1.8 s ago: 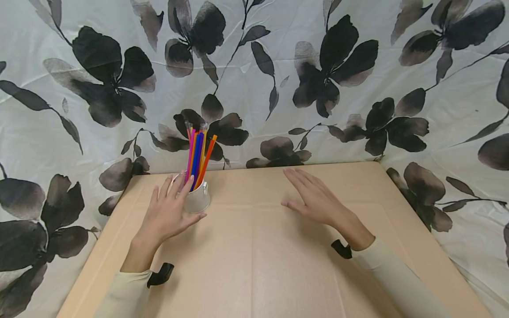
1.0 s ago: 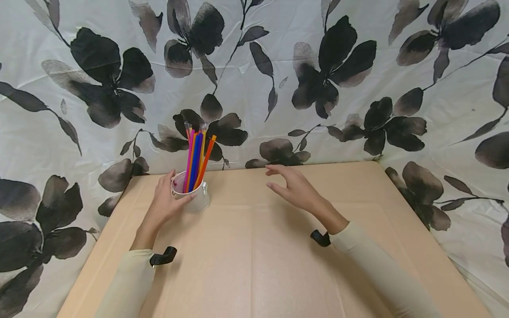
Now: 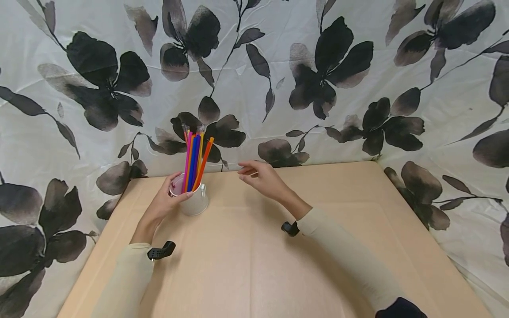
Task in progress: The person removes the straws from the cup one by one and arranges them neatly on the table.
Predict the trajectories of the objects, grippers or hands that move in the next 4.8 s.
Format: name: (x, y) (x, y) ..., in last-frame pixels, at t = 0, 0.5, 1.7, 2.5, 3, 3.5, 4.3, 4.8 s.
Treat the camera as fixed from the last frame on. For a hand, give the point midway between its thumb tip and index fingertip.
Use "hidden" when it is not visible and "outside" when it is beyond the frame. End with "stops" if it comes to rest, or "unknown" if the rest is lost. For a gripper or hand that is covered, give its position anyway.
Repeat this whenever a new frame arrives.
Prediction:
orange straw: (204, 163) (204, 163) (204, 163) (204, 164) (209, 157) (219, 149) (237, 148) (238, 168)
right hand: (237, 171) (223, 167) (202, 162) (201, 165) (209, 154) (221, 140) (236, 136) (236, 155)

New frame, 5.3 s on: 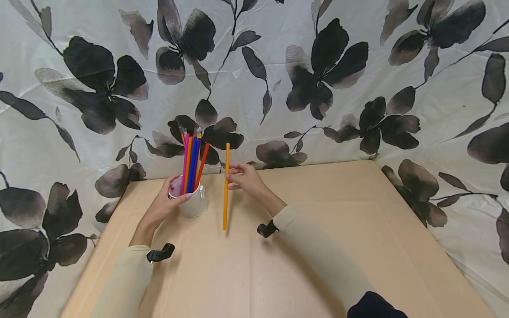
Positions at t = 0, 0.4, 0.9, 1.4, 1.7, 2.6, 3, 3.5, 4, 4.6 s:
orange straw: (227, 186) (222, 197) (219, 203) (219, 207) (217, 208) stops
right hand: (224, 172) (220, 182) (217, 189) (218, 192) (218, 192) (217, 196) (214, 186) (210, 172) (197, 177) (196, 177)

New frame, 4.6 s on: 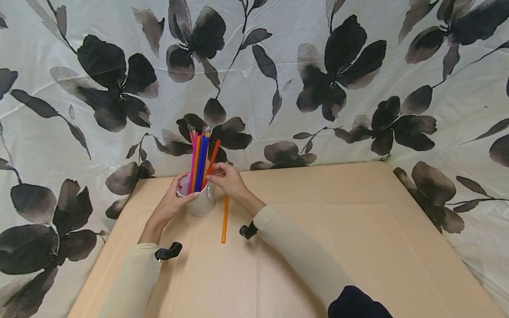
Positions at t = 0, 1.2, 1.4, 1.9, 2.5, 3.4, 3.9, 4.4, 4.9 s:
red straw: (211, 165) (217, 155) (221, 152) (233, 156) (237, 171) (240, 192) (238, 205) stops
right hand: (205, 175) (214, 154) (219, 150) (231, 153) (235, 165) (237, 181) (234, 195) (230, 201) (231, 202)

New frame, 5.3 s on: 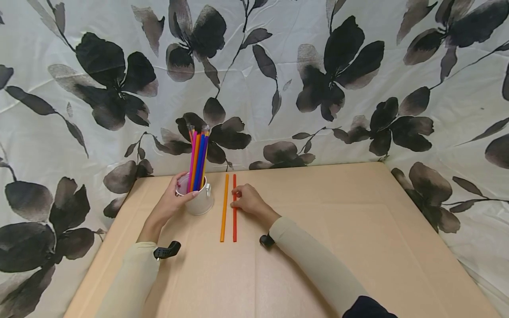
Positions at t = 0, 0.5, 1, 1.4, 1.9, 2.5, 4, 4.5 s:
purple straw: (200, 163) (200, 163) (200, 163) (200, 163) (200, 163) (198, 165) (219, 152) (232, 159)
right hand: (228, 200) (229, 196) (223, 183) (217, 176) (204, 173) (195, 174) (219, 150) (232, 149)

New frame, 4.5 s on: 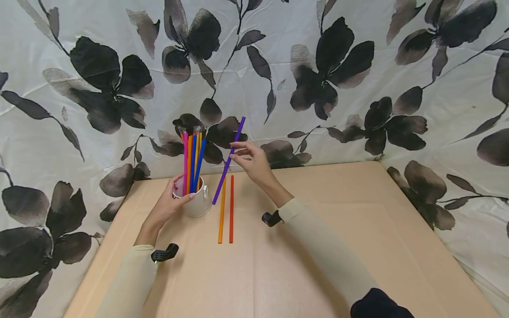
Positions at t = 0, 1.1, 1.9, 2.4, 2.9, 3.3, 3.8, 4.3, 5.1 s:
purple straw: (229, 161) (243, 189) (241, 201) (243, 207) stops
right hand: (229, 150) (240, 178) (238, 192) (238, 199) (236, 200) (236, 201) (237, 194) (226, 182) (205, 176)

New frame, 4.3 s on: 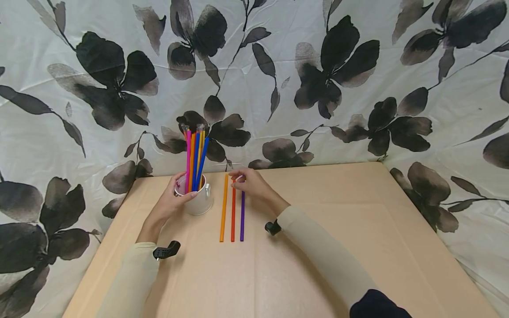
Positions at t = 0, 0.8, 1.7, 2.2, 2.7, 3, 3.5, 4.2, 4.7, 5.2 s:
blue straw: (202, 163) (202, 163) (201, 163) (201, 163) (205, 162) (206, 163) (211, 158) (223, 152) (236, 150) (247, 157)
right hand: (229, 180) (208, 173) (197, 174) (195, 173) (198, 172) (199, 172) (205, 164) (223, 148) (234, 145) (244, 148)

